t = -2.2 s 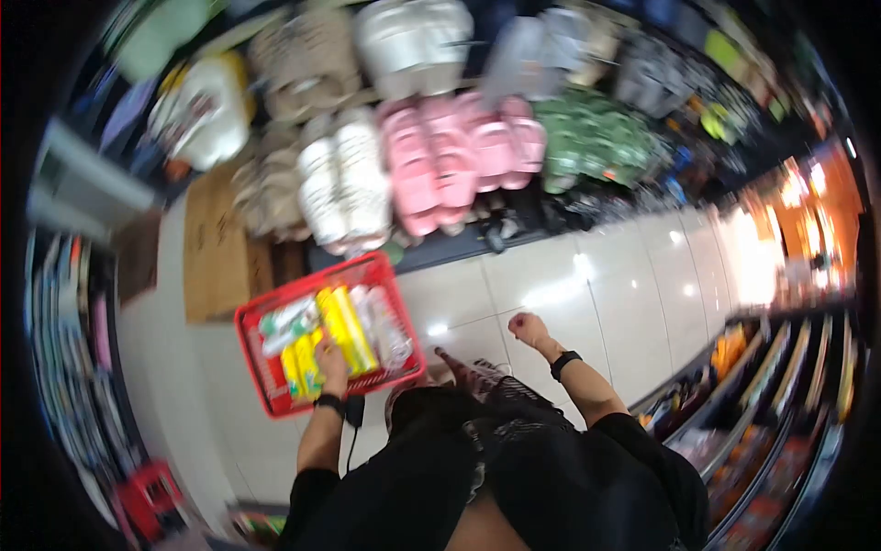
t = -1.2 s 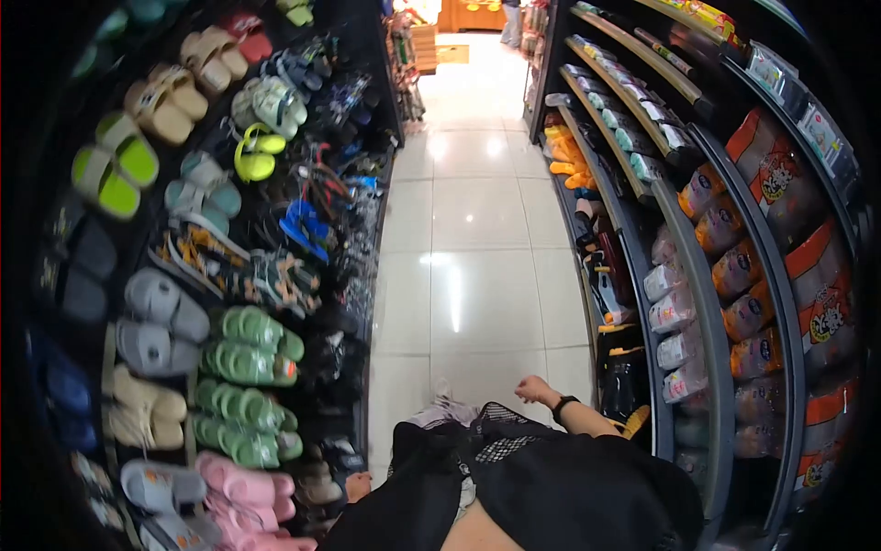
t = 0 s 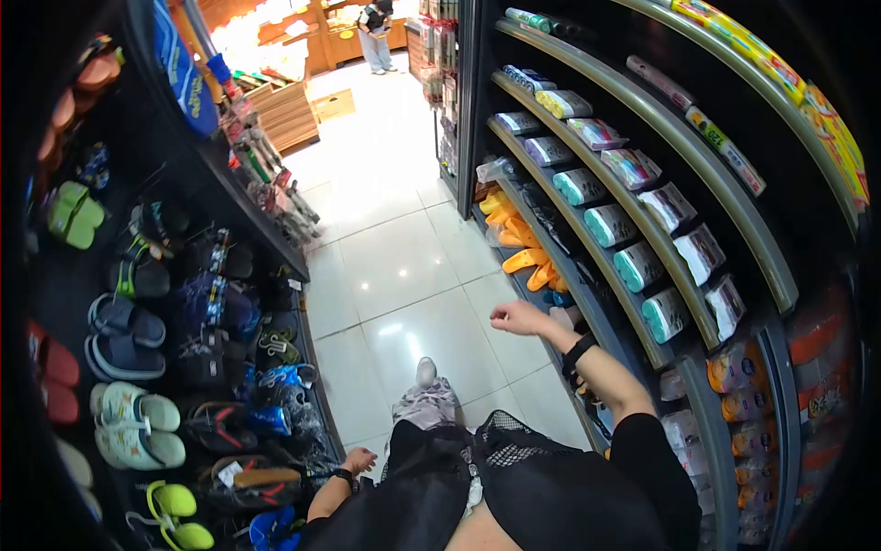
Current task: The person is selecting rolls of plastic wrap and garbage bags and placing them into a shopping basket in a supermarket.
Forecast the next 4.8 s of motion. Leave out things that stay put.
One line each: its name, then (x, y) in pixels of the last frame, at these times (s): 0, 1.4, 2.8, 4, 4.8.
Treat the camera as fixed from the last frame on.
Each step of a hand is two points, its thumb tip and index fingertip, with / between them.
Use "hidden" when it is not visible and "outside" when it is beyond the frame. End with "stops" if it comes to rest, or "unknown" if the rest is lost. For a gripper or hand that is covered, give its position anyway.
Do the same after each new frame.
white and green roll of PE bags: (531, 21) (524, 5) (486, 25) (547, 101) (684, 372)
white and green roll of PE bags: hidden outside (536, 4) (569, 124) (646, 424)
left hand: (377, 451)/(376, 455) (504, 31)/(509, 32) (483, 21)/(495, 17) (531, 97)/(554, 105) (685, 363)/(673, 388)
right hand: (494, 321)/(495, 316) (532, 6)/(540, 3) (540, 9)/(550, 5) (539, 109)/(564, 118) (658, 398)/(655, 410)

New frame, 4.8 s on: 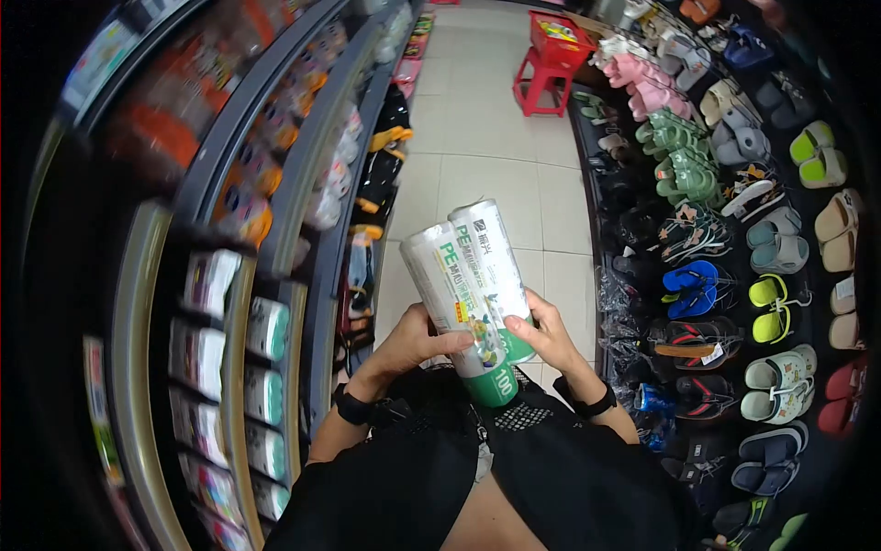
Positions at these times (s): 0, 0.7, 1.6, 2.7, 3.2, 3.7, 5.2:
white and green roll of PE bags: (458, 317) (574, 48) outside outside outside outside hidden
white and green roll of PE bags: (496, 280) (574, 91) (565, 13) outside (561, 5) (561, 5) hidden
left hand: (472, 336)/(475, 306) (573, 70)/(569, 77) outside outside outside/(555, 1) (562, 5)/(559, 4) (659, 203)/(657, 204)
right hand: (507, 314)/(500, 296) (590, 84)/(587, 85) outside/(571, 3) outside outside (575, 35)/(575, 39) (557, 135)/(549, 137)

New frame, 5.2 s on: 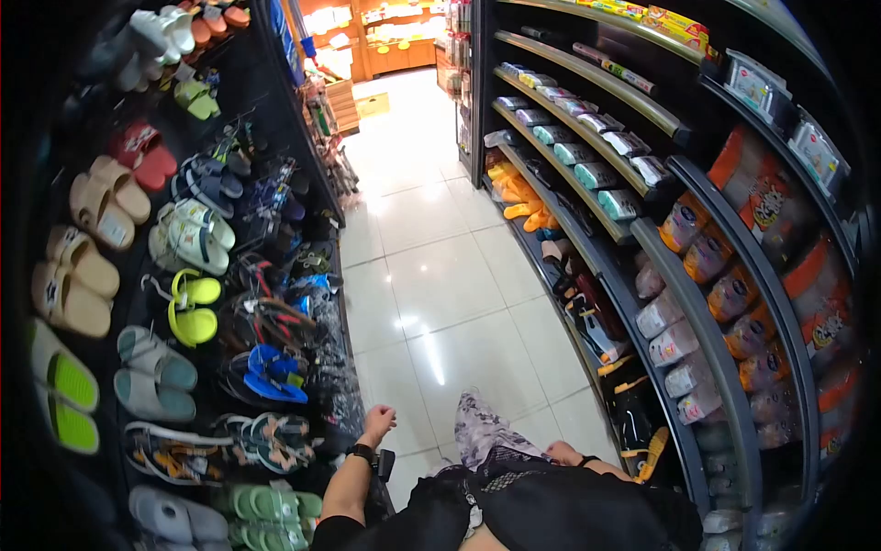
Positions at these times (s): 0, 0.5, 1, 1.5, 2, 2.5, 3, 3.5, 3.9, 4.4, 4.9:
white and green roll of PE bags: (540, 34) (540, 34) (540, 34) (540, 34) (540, 34) (547, 30) (547, 30) (514, 50) (509, 52) (510, 57) (525, 67)
left hand: (391, 408)/(392, 410) (375, 336)/(374, 341) (370, 221)/(368, 226) (453, 101)/(454, 104) (494, 55)/(496, 57) (508, 23)/(512, 21) (510, 20)/(515, 17) (504, 19)/(512, 19) (498, 23)/(506, 22) (496, 28)/(505, 28) (510, 33)/(522, 36)
right hand: (544, 456)/(549, 454) (485, 275)/(488, 280) (465, 174)/(468, 178) (504, 45)/(506, 42) (528, 20)/(529, 16) (532, 16)/(537, 12) (528, 15)/(535, 13) (520, 11)/(526, 11) (541, 20)/(545, 15) (521, 11)/(525, 6) (518, 28)/(527, 24)

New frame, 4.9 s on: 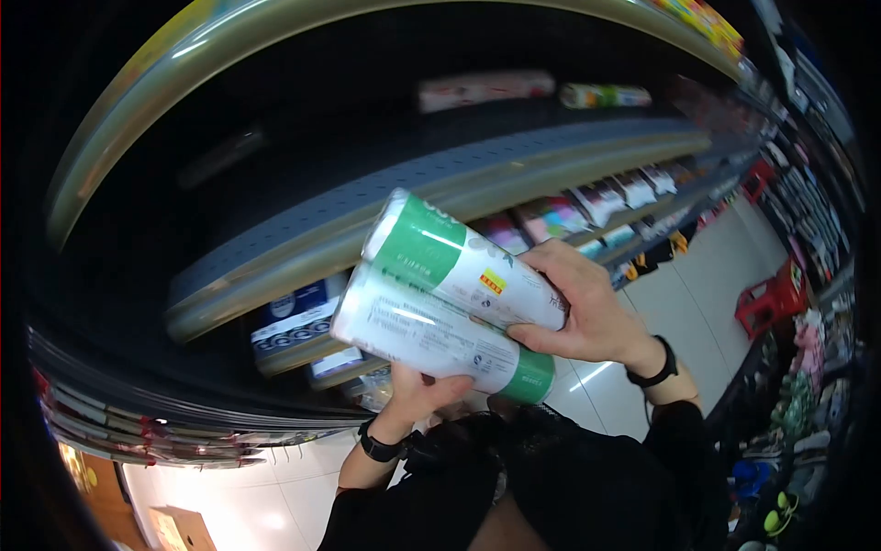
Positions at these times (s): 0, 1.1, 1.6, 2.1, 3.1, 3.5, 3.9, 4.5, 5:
white and green roll of PE bags: (440, 335) (730, 281) (756, 249) (767, 223) (784, 197) (797, 210) (802, 222) (806, 241) (806, 255)
white and green roll with yellow sticker: (465, 264) (765, 282) (777, 255) (786, 231) (794, 212) (804, 219) (807, 228) (809, 248) (810, 263)
left hand: (467, 378)/(451, 318) (761, 259)/(748, 271) (779, 232)/(770, 245) (786, 211)/(778, 221) (795, 187)/(791, 196) (806, 202)/(803, 209) (810, 214)/(807, 219) (813, 234)/(810, 237) (812, 248)/(809, 251)
right hand: (519, 327)/(521, 264) (770, 292)/(769, 285) (783, 258)/(783, 261) (793, 232)/(790, 234) (800, 207)/(800, 212) (808, 215)/(808, 219) (813, 223)/(811, 226) (813, 240)/(813, 248) (813, 253)/(813, 259)

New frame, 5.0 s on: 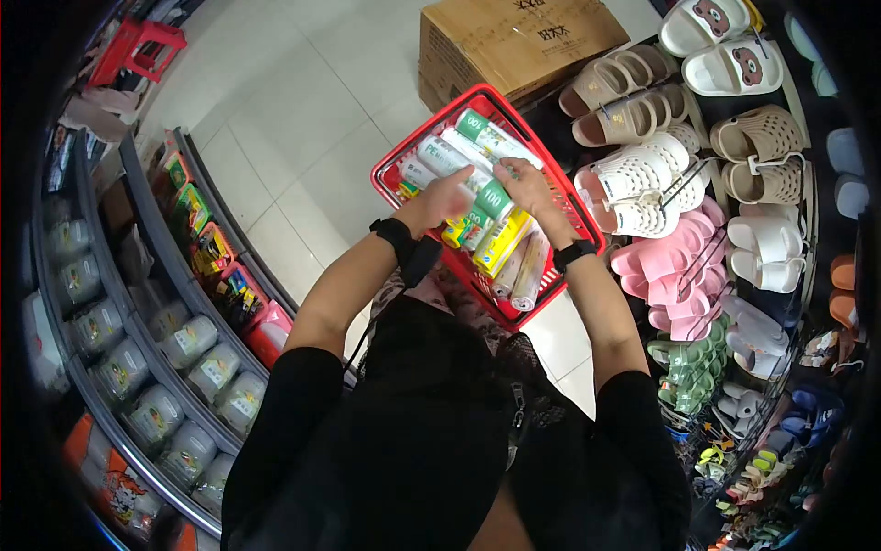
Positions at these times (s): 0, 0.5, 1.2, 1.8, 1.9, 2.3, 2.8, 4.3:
white and green roll of PE bags: (434, 186) (434, 186) (436, 198) (391, 223) (383, 230) (394, 230) hidden (411, 214)
white and green roll of PE bags: (465, 176) (482, 153) stops
left hand: (469, 166)/(471, 185) (440, 190)/(442, 202) (448, 189)/(448, 201) (381, 223)/(398, 222) (375, 231)/(391, 228) (388, 231)/(402, 228) unknown
right hand: (496, 170)/(506, 158) (510, 177)/(528, 153) (472, 217)/(477, 212) (496, 192)/(499, 195) (492, 197)/(492, 200) (487, 245)/(479, 250) (525, 344)/(512, 333) (543, 367)/(537, 355)

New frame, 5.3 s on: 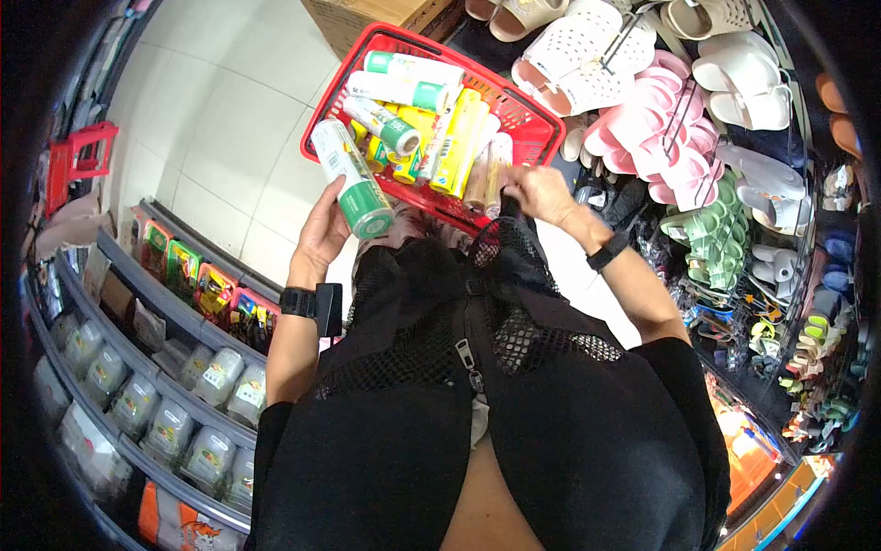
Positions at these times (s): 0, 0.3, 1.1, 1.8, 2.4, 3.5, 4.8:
white and green roll of PE bags: (351, 179) (349, 173) (339, 198) (382, 143) (670, 324) (708, 420) (706, 466)
white and green roll of PE bags: (381, 124) (381, 124) (376, 116) (435, 114) (670, 313) (699, 420) (700, 476)
left hand: (341, 174)/(356, 171) (337, 167)/(353, 164) (326, 194)/(344, 189) (369, 174)/(395, 144) (664, 344)/(664, 310) (711, 421)/(703, 417) (706, 466)/(703, 465)
right hand: (510, 189)/(513, 181) (494, 240)/(483, 236) (390, 143)/(406, 113) (473, 155)/(456, 145) (654, 365)/(657, 336) (697, 429)/(696, 420) (700, 478)/(697, 477)

